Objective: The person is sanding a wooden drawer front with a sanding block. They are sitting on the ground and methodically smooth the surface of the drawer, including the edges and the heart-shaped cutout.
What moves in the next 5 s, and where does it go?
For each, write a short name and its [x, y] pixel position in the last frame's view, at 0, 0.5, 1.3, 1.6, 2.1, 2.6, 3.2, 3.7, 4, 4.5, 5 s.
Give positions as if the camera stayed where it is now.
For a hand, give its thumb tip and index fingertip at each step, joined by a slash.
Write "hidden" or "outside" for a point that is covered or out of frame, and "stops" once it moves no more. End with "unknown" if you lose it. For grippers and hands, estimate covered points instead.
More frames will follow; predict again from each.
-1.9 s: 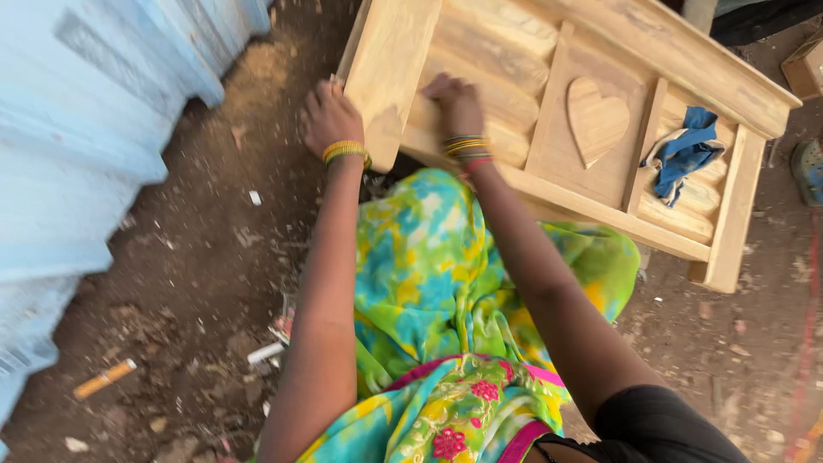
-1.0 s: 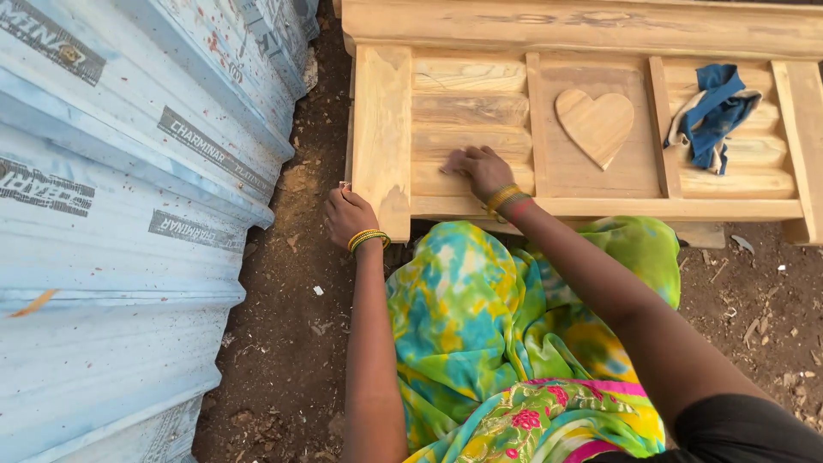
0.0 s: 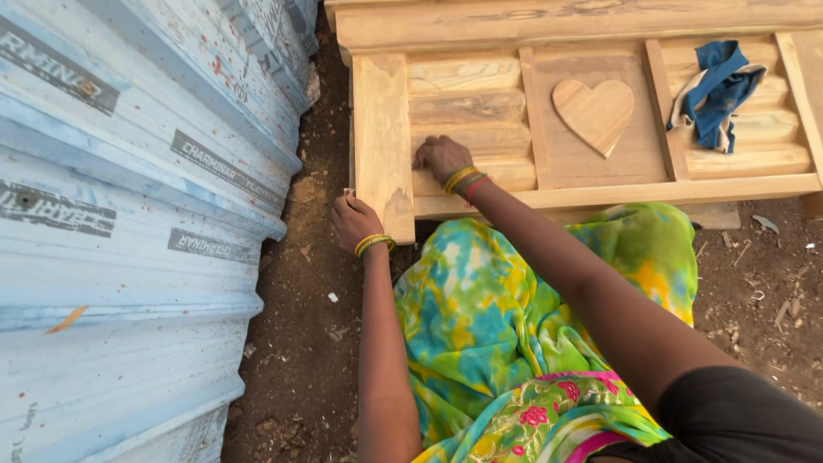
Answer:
small folded maroon sandpaper piece: [422, 156] [422, 157] [442, 157] [489, 156] [431, 160] [421, 159] [447, 156] [450, 159] [508, 159] [473, 125] [494, 108]
right hand: [425, 160]/[419, 165] [422, 162]/[415, 163] [438, 166]/[432, 165] [484, 163]/[477, 164] [436, 171]/[426, 172] [427, 168]/[420, 169] [453, 160]/[447, 160] [458, 165]/[454, 165] [526, 164]/[519, 163] [476, 133]/[462, 125] [500, 113]/[491, 115]

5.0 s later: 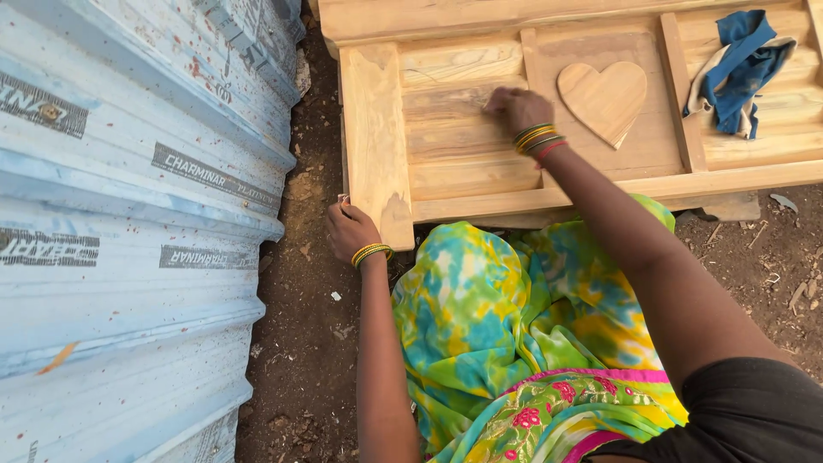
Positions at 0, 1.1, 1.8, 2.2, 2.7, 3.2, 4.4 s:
small folded maroon sandpaper piece: [498, 102] [488, 114] [509, 112] [436, 120] [420, 117] [417, 121] [483, 125]
long maroon sandpaper strip: [343, 199] [343, 200] [345, 201] [344, 198] [346, 198] [345, 199] [372, 183]
left hand: [344, 205]/[344, 209] [343, 206]/[342, 209] [343, 205]/[342, 207] [345, 206]/[343, 208] [347, 200]/[344, 203] [348, 202]/[347, 206] [398, 193]/[400, 180]
right hand: [505, 107]/[495, 109] [488, 126]/[479, 128] [514, 120]/[504, 119] [441, 136]/[433, 138] [423, 128]/[420, 131] [419, 132]/[419, 123] [490, 205]/[484, 161]

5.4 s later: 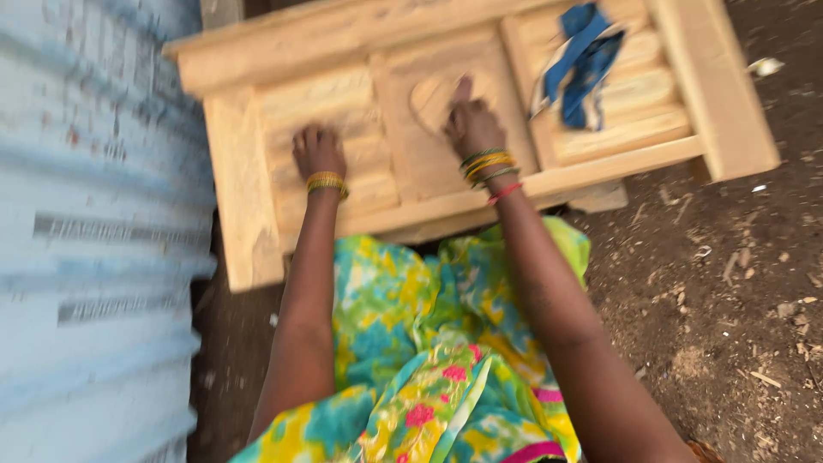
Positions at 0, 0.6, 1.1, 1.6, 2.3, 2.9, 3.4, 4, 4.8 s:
small folded maroon sandpaper piece: [315, 132] [320, 141] [384, 128] [336, 145] [352, 134] [357, 132] [296, 130] [313, 116] [375, 102]
long maroon sandpaper strip: [462, 94] [463, 85] [487, 73] stops
left hand: [337, 141]/[332, 131] [345, 154]/[323, 142] [392, 141]/[394, 135] [332, 154]/[338, 143] [354, 134]/[357, 131] [358, 141]/[366, 134] [305, 131]/[308, 129] [320, 121]/[324, 114] [379, 113]/[381, 102]
right hand: [444, 131]/[454, 112] [445, 130]/[449, 116] [448, 134]/[453, 120] [455, 139]/[462, 125] [450, 151]/[455, 133] [448, 152]/[453, 135] [454, 132]/[462, 120] [454, 123]/[461, 111] [450, 122]/[460, 110]

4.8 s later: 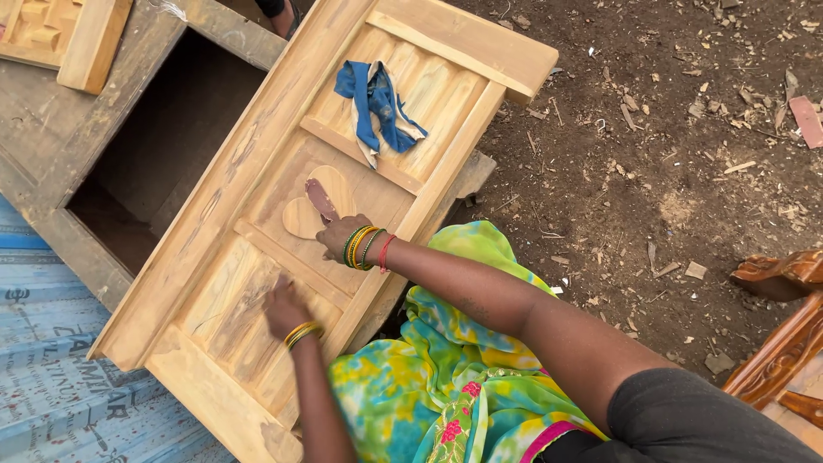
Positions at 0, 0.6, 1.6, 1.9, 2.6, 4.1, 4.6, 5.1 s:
small folded maroon sandpaper piece: [282, 283] [287, 289] [269, 305] [244, 338] [237, 346] [284, 283] [269, 310] [256, 325]
left hand: [291, 287]/[287, 278] [295, 297]/[293, 289] [278, 309]/[275, 301] [252, 333]/[252, 325] [246, 347]/[246, 341] [296, 291]/[291, 281] [277, 310]/[271, 301] [267, 323]/[265, 318]

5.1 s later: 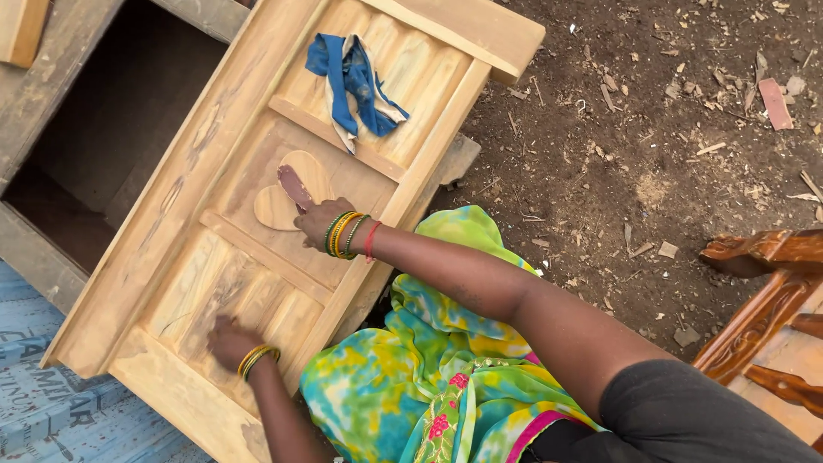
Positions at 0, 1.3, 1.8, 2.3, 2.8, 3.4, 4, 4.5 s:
small folded maroon sandpaper piece: [224, 324] [239, 298] [221, 321] [204, 342] [263, 262] [262, 280] [244, 288] [222, 314]
left hand: [236, 322]/[233, 316] [249, 298]/[237, 291] [213, 363]/[210, 356] [210, 340]/[210, 338] [271, 270]/[270, 263] [261, 282]/[256, 282] [254, 280]/[252, 277] [235, 305]/[232, 301]
right hand: [306, 247]/[308, 232] [305, 247]/[307, 231] [319, 248]/[300, 203] [324, 270]/[321, 254] [329, 273]/[325, 258] [337, 283]/[333, 269] [329, 285]/[326, 266] [324, 281]/[322, 263]

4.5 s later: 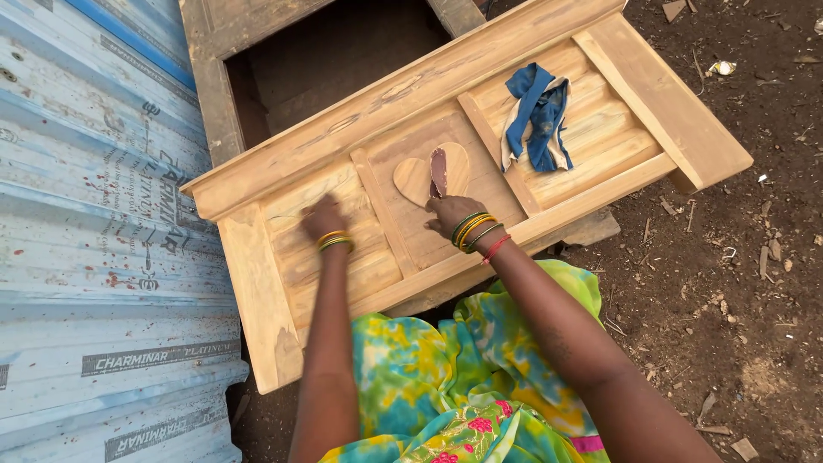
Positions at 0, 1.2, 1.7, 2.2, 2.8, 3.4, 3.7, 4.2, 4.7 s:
small folded maroon sandpaper piece: [321, 203] hidden hidden [378, 184] [378, 176] [379, 174] [375, 181] [379, 177] [308, 201]

